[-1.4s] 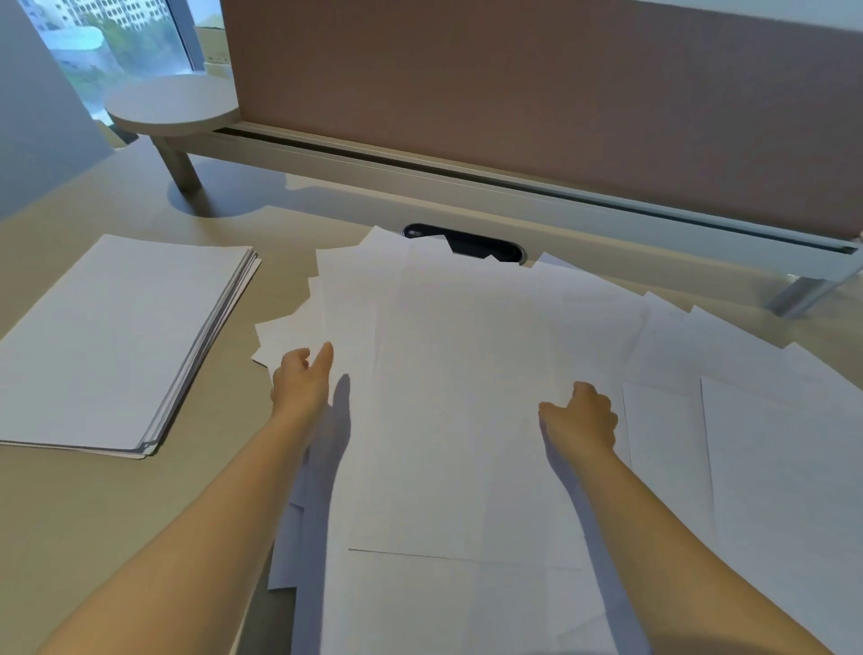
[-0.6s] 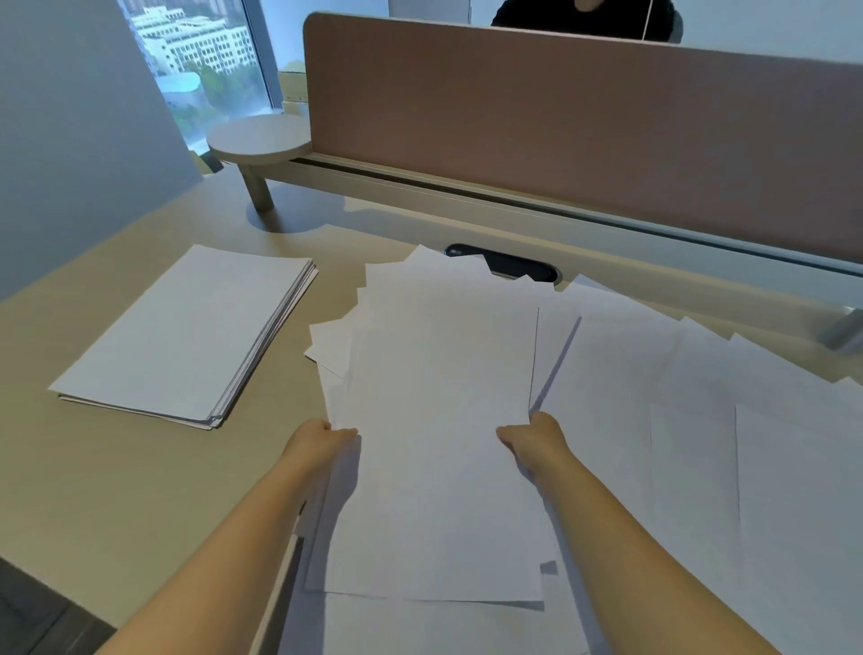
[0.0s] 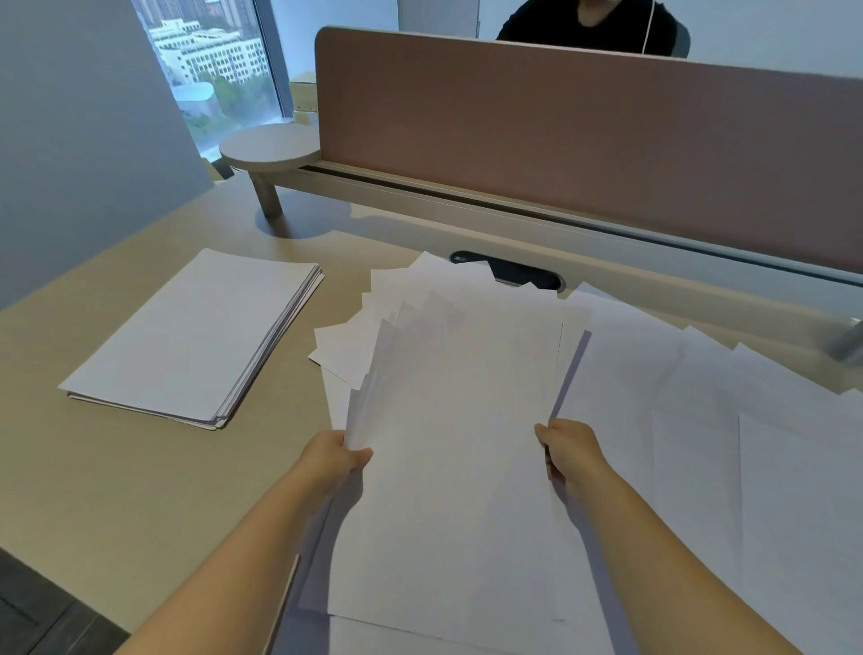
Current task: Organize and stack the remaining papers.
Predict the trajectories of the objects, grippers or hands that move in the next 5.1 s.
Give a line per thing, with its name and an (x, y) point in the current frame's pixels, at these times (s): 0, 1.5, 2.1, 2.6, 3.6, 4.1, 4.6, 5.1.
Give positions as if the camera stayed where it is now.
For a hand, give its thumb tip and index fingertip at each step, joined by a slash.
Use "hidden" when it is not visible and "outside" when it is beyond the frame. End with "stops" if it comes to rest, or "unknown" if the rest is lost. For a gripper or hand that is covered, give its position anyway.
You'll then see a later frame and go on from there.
bunch of white paper sheets: (452, 459) (436, 423) (510, 251) (511, 276) (488, 268) (470, 270) (477, 271) (464, 274)
left hand: (366, 451)/(361, 451) (352, 450)/(356, 448) (406, 330)/(412, 289) (419, 294)/(400, 262) (427, 254)/(403, 216) (402, 232)/(383, 198) (420, 279)/(409, 240) (405, 255)/(395, 225)
right hand: (538, 434)/(549, 442) (521, 446)/(507, 423) (606, 346)/(599, 307) (586, 313)/(598, 285) (552, 263)/(570, 233) (540, 240)/(553, 214) (553, 249)/(563, 231) (574, 172)/(565, 108)

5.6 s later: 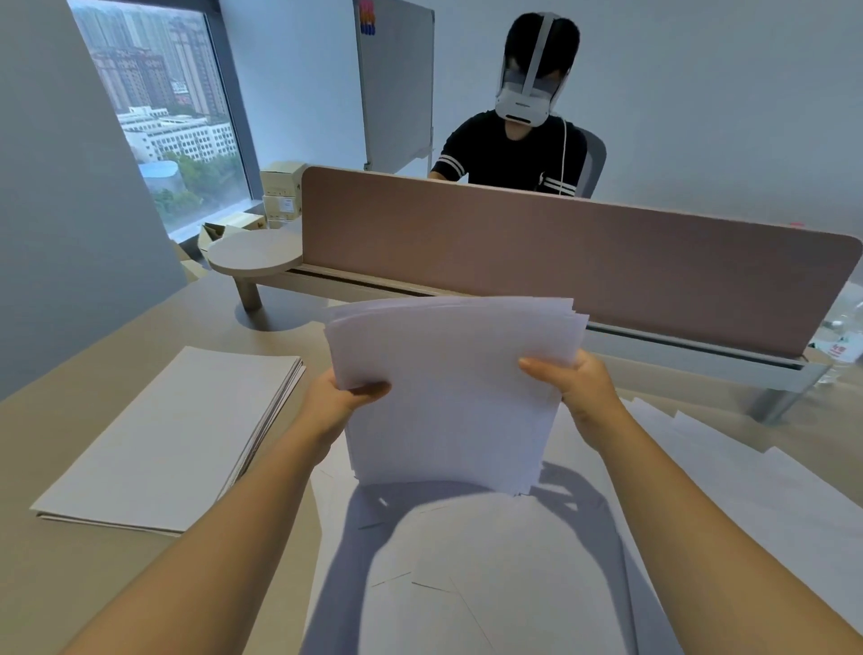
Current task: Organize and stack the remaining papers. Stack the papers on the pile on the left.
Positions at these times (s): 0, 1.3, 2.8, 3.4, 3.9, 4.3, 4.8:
bunch of white paper sheets: (452, 394) (463, 384) (454, 401) (457, 388) (433, 376) (309, 395) (200, 438)
left hand: (390, 384)/(382, 360) (399, 305)/(386, 289) (404, 411)/(404, 384) (424, 433)/(408, 406) (388, 432)/(376, 419) (219, 393)/(229, 384) (105, 435)/(108, 413)
right hand: (516, 358)/(521, 339) (520, 329)/(531, 315) (549, 334)/(556, 295) (502, 413)/(512, 395) (482, 399)/(486, 386) (363, 376)/(357, 379) (260, 431)/(255, 424)

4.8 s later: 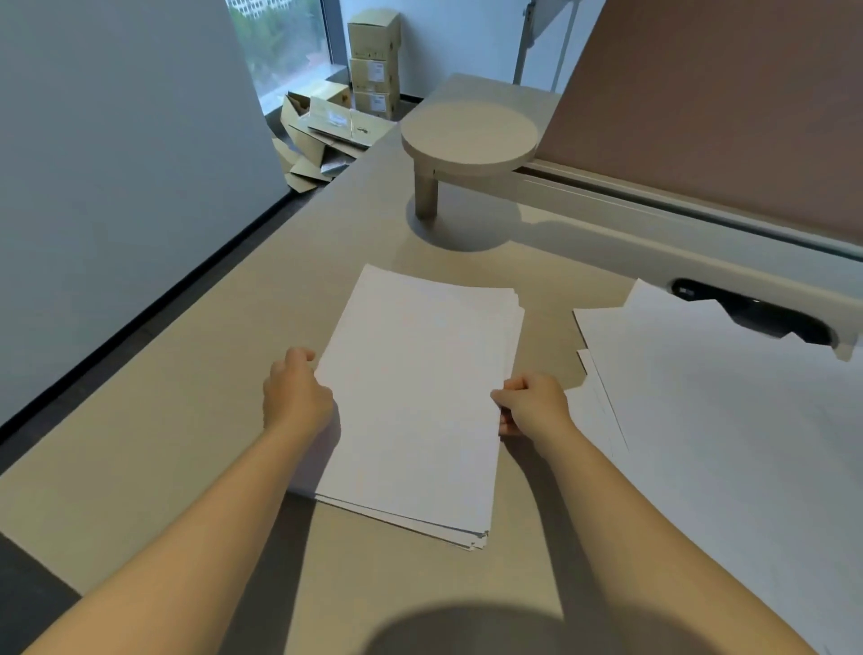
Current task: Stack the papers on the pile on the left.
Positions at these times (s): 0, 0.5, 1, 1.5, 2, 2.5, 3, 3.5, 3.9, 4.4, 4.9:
bunch of white paper sheets: (411, 394) (444, 390) stops
bunch of white paper sheets: hidden hidden (797, 478) (821, 475) (788, 458) outside outside outside outside outside outside
left hand: (313, 384)/(306, 353) (568, 400)/(568, 390) (757, 514)/(692, 447) (770, 516)/(734, 482) (702, 464)/(637, 429) (785, 531)/(819, 545) outside/(797, 604) outside outside/(814, 542) outside (844, 551)/(761, 512)
right hand: (501, 402)/(509, 399) (746, 453)/(750, 466) outside outside outside outside outside outside outside outside outside

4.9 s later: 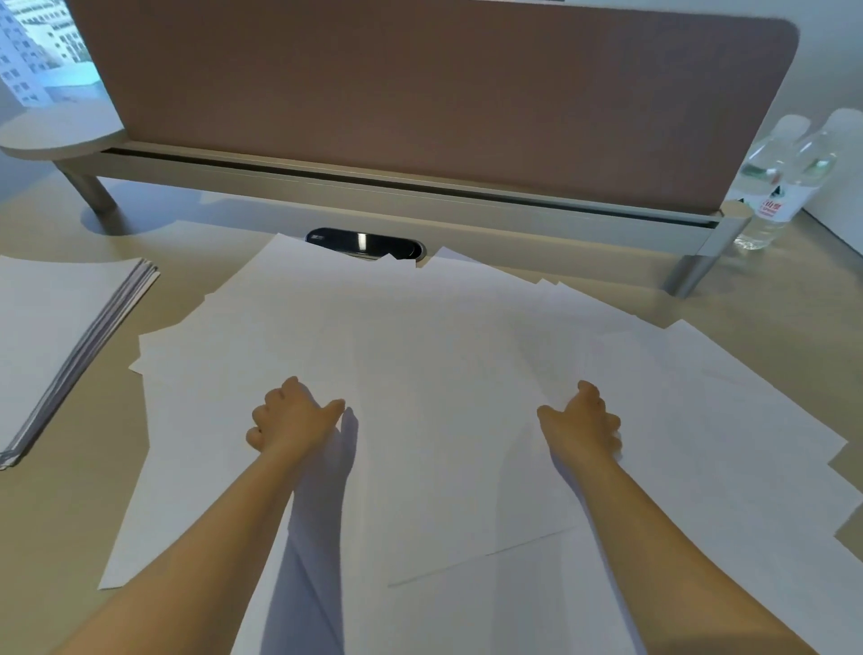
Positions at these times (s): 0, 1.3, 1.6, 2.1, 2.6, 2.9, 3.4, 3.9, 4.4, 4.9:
bunch of white paper sheets: (445, 425) (425, 430) (420, 431) (424, 417) (419, 411) (390, 423) (386, 423) (394, 395) (386, 299) (376, 250)
left hand: (336, 398)/(292, 386) (254, 479)/(207, 486) (250, 480)/(242, 468) (281, 402)/(267, 381) (302, 406)/(270, 398) (305, 450)/(265, 451) (279, 438)/(266, 445) (305, 377)/(287, 376) (255, 312)/(267, 293) (225, 241)/(230, 216)
right hand: (544, 408)/(583, 381) (534, 438)/(527, 428) (521, 446)/(517, 438) (502, 426)/(531, 387) (499, 418)/(520, 396) (449, 458)/(455, 442) (465, 427)/(461, 437) (435, 395)/(434, 393) (424, 322)/(428, 315) (409, 248)/(434, 233)

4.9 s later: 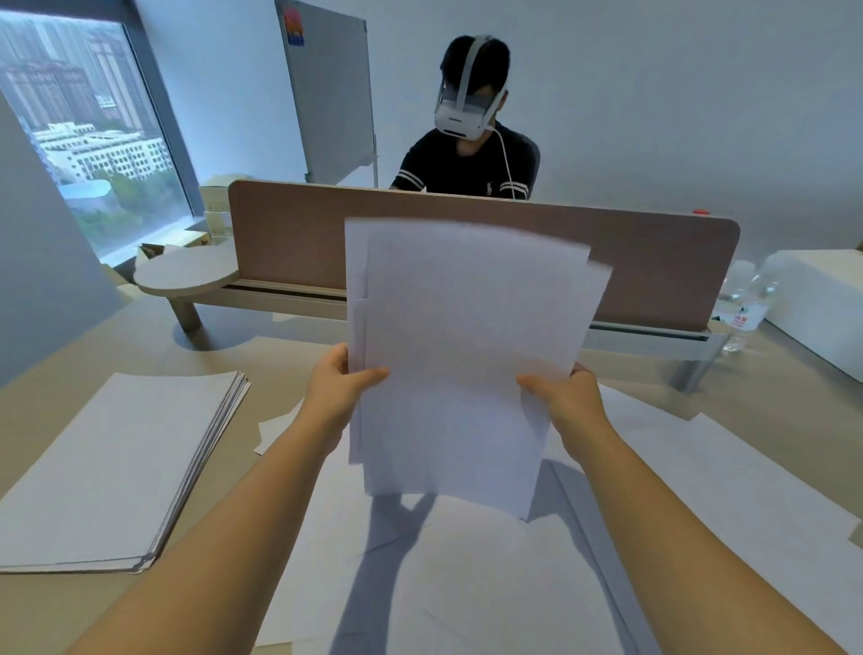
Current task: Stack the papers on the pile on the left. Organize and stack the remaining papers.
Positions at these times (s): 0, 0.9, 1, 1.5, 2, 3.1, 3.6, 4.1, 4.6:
bunch of white paper sheets: (458, 365) (453, 406) (453, 409) (448, 386) (264, 433) (142, 458) stops
bunch of white paper sheets: hidden hidden hidden hidden hidden hidden hidden (498, 513) (451, 492)
left hand: (384, 369)/(380, 349) (398, 384)/(390, 358) (404, 405)/(395, 377) (410, 418)/(395, 398) (158, 432)/(166, 418) (207, 413)/(220, 407) (432, 487)/(421, 472) (414, 494)/(380, 481) (375, 494)/(328, 482)
right hand: (518, 372)/(527, 358) (495, 387)/(502, 371) (490, 412)/(495, 394) (487, 397)/(492, 388) (320, 408)/(304, 407) (338, 419)/(324, 420) (575, 500)/(584, 492) (592, 536)/(605, 519) (552, 486)/(557, 497)

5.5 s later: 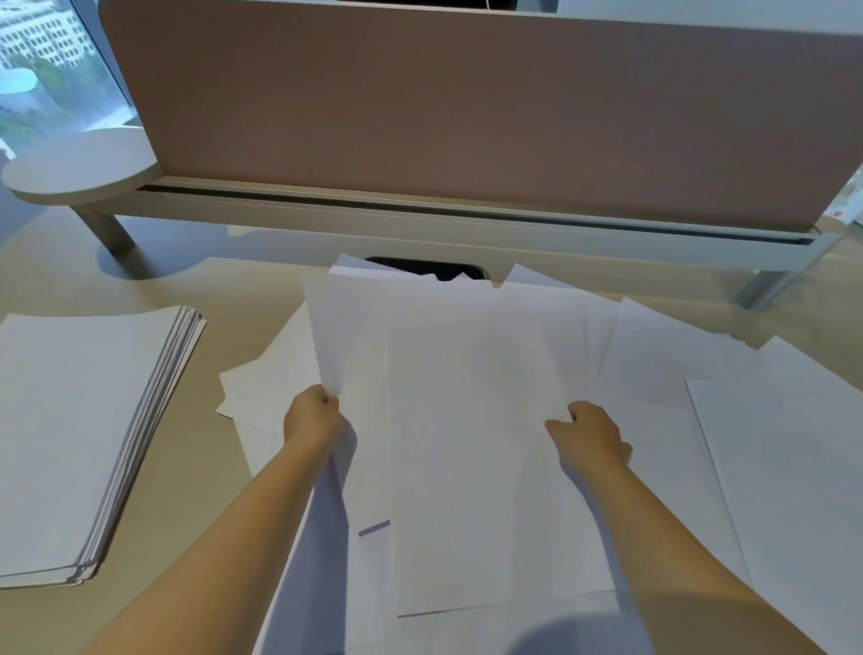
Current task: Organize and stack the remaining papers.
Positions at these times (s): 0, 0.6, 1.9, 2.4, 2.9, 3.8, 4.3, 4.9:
bunch of white paper sheets: (465, 446) (452, 460) (682, 551) (674, 547) (702, 538) (688, 495) (711, 517) (677, 516)
left hand: (321, 401)/(335, 413) (364, 421)/(346, 402) (563, 491)/(527, 471) (601, 478)/(591, 475) (625, 456)/(591, 435) (568, 436)/(572, 443) (598, 444)/(595, 454) (575, 407)/(557, 418)
right hand: (556, 420)/(561, 424) (525, 445)/(518, 453) (799, 536)/(788, 513) (760, 493)/(754, 478) (787, 491)/(786, 503) (820, 444)/(821, 466) (835, 458)/(857, 478) (808, 455)/(803, 448)

